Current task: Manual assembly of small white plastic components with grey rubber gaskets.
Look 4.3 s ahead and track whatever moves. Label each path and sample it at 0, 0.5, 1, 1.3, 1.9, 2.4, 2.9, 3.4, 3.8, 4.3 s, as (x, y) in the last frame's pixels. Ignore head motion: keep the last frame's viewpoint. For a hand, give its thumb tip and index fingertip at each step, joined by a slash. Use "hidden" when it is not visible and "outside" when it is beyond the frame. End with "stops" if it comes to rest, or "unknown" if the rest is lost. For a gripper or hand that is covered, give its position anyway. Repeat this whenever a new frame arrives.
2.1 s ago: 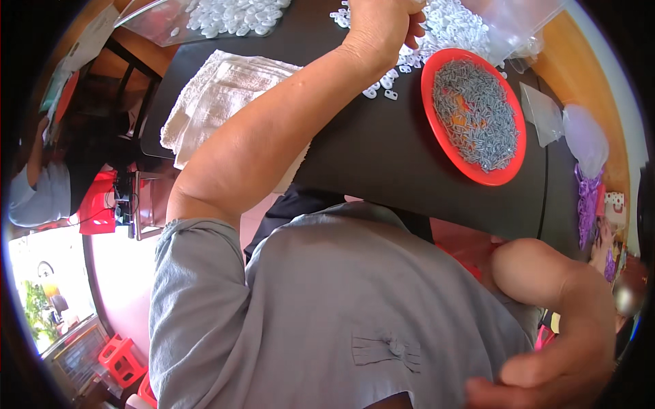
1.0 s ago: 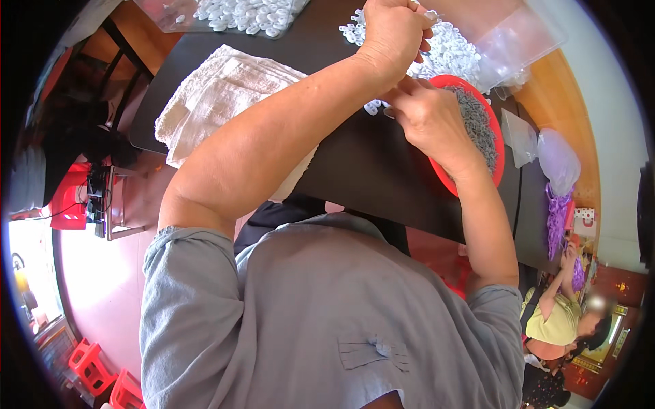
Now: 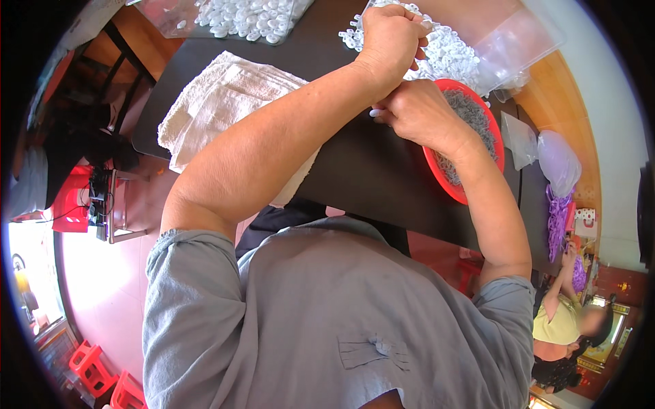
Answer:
small white plastic piece: (426, 25) (447, 69) (456, 95) (458, 99) (455, 100) (459, 100) (462, 110) (470, 119) (467, 120) (468, 106)
small white plastic piece: (377, 111) (457, 102) (461, 102) (461, 102) (459, 103) (458, 100) (463, 105) (468, 114) (465, 116) (466, 107)
left hand: (421, 29)/(422, 36) (449, 68)/(445, 74) (457, 95)/(450, 100) (458, 99)/(452, 103) (456, 101)/(450, 106) (458, 101)/(455, 106) (463, 107)/(457, 111) (473, 130)/(472, 109) (473, 135)/(475, 113) (467, 116)/(462, 110)
right hand: (384, 113)/(388, 109) (464, 103)/(457, 104) (475, 104)/(465, 105) unknown

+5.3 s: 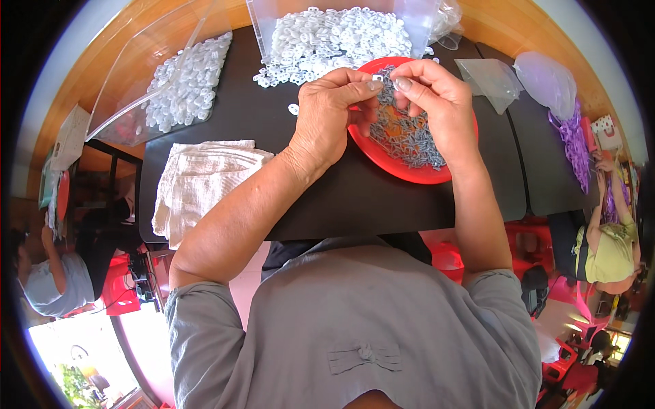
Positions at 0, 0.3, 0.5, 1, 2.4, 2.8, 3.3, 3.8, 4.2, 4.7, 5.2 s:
small white plastic piece: (377, 79) (380, 80) (379, 86) (372, 91) (379, 80) (377, 77) (384, 78) (387, 99) (385, 99) (389, 97) (391, 103)
small white plastic piece: hidden hidden hidden hidden (390, 79) (384, 76) (392, 76) (394, 95) (389, 94) (395, 91) (396, 97)
left hand: (376, 82)/(374, 88) (377, 83)/(376, 90) (377, 86)/(375, 94) (375, 94)/(372, 100) (376, 85)/(375, 95) (375, 83)/(376, 93) (381, 84)/(378, 91) (401, 113)/(399, 89) (401, 110)/(392, 92) (398, 109)/(391, 88) (401, 115)/(394, 89)
right hand: (401, 80)/(396, 80) (396, 85)/(396, 86) (396, 87)/(398, 86) (386, 92)/(387, 94) (395, 85)/(386, 69) (392, 81)/(384, 66) (399, 80)/(389, 83) (402, 90)/(389, 95) (399, 89)/(385, 94) (404, 90)/(395, 96) (405, 94)/(399, 103)

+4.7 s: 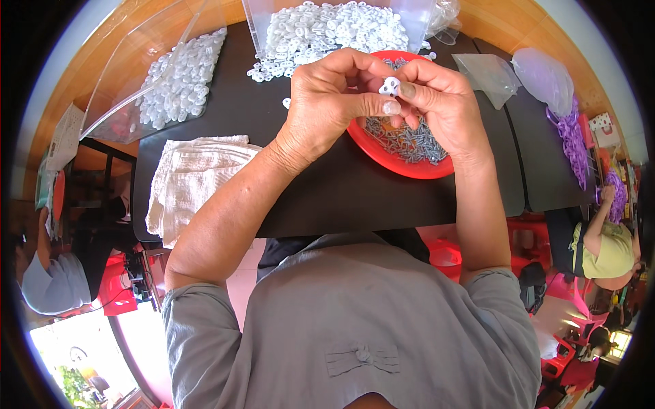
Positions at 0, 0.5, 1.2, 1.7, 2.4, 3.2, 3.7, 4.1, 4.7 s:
left hand: (395, 103)/(388, 81) (398, 108)/(391, 82) (402, 113)/(392, 95) (290, 8)/(286, 11) (310, 100)/(307, 93) (320, 103)/(315, 97) (338, 96)/(339, 91) (384, 96)/(383, 89) (379, 90)/(379, 96)
right hand: (402, 83)/(392, 90) (403, 88)/(396, 97) (398, 90)/(392, 106) (395, 89)/(395, 86) (399, 94)/(396, 90) (395, 99)/(392, 94) (397, 95)/(385, 86) (408, 91)/(389, 70) (403, 89)/(393, 68)

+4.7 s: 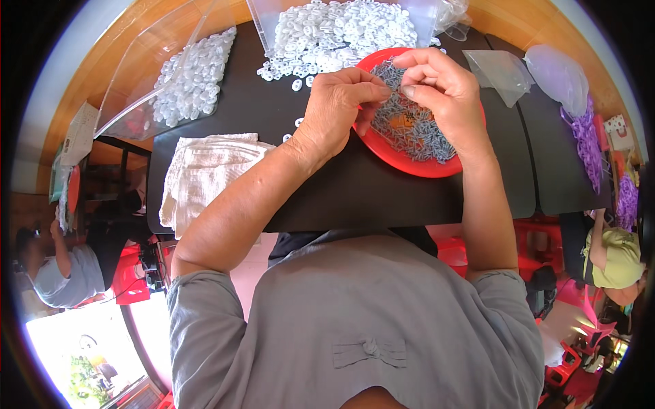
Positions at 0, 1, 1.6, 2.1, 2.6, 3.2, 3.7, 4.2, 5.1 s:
left hand: (384, 88)/(384, 93) (383, 89)/(385, 96) (388, 87)/(389, 92) (387, 89)/(384, 95) (384, 86)/(388, 93) (387, 94)/(386, 96) (369, 116)/(369, 112) (369, 103)/(372, 95) (370, 80)/(373, 80)
right hand: (408, 87)/(397, 66) (402, 85)/(401, 86) (409, 84)/(402, 78) (405, 85)/(399, 78) (404, 79)/(400, 74) (401, 85)/(401, 86) (430, 116)/(433, 105) (402, 87)/(396, 87) (385, 80)/(382, 76)

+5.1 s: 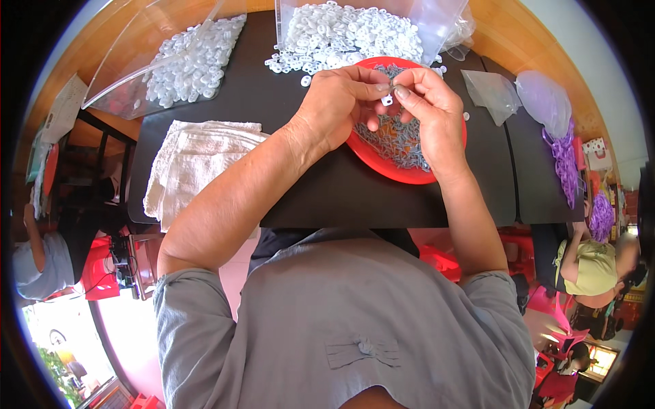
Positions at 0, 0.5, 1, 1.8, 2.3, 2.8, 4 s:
small white plastic piece: (387, 100) (384, 105) (384, 103) (385, 79) (386, 79) (377, 75) (380, 82)

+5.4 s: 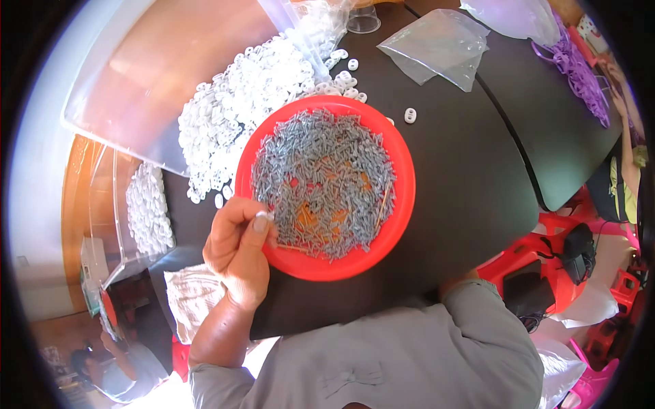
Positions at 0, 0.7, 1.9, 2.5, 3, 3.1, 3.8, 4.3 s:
small white plastic piece: (265, 215) (275, 222) (292, 189) (292, 187) (287, 184) (280, 183) hidden hidden
small white plastic piece: (410, 116) (410, 116) (410, 116) (416, 107) (417, 112) (417, 108) (208, 212) hidden
left hand: (261, 216)/(262, 214) (272, 222)/(268, 220) (289, 195)/(289, 196) (292, 195)/(290, 195) (287, 190)/(287, 192) (279, 185)/(281, 187) (222, 177)/(235, 154) (214, 166)/(225, 165)
right hand: (396, 214)/(398, 204) (370, 214)/(370, 205) (440, 130)/(460, 138) (420, 96)/(434, 95) (420, 99)/(425, 94) (424, 94)/(434, 91) (214, 200)/(208, 198) (219, 389)/(202, 386)

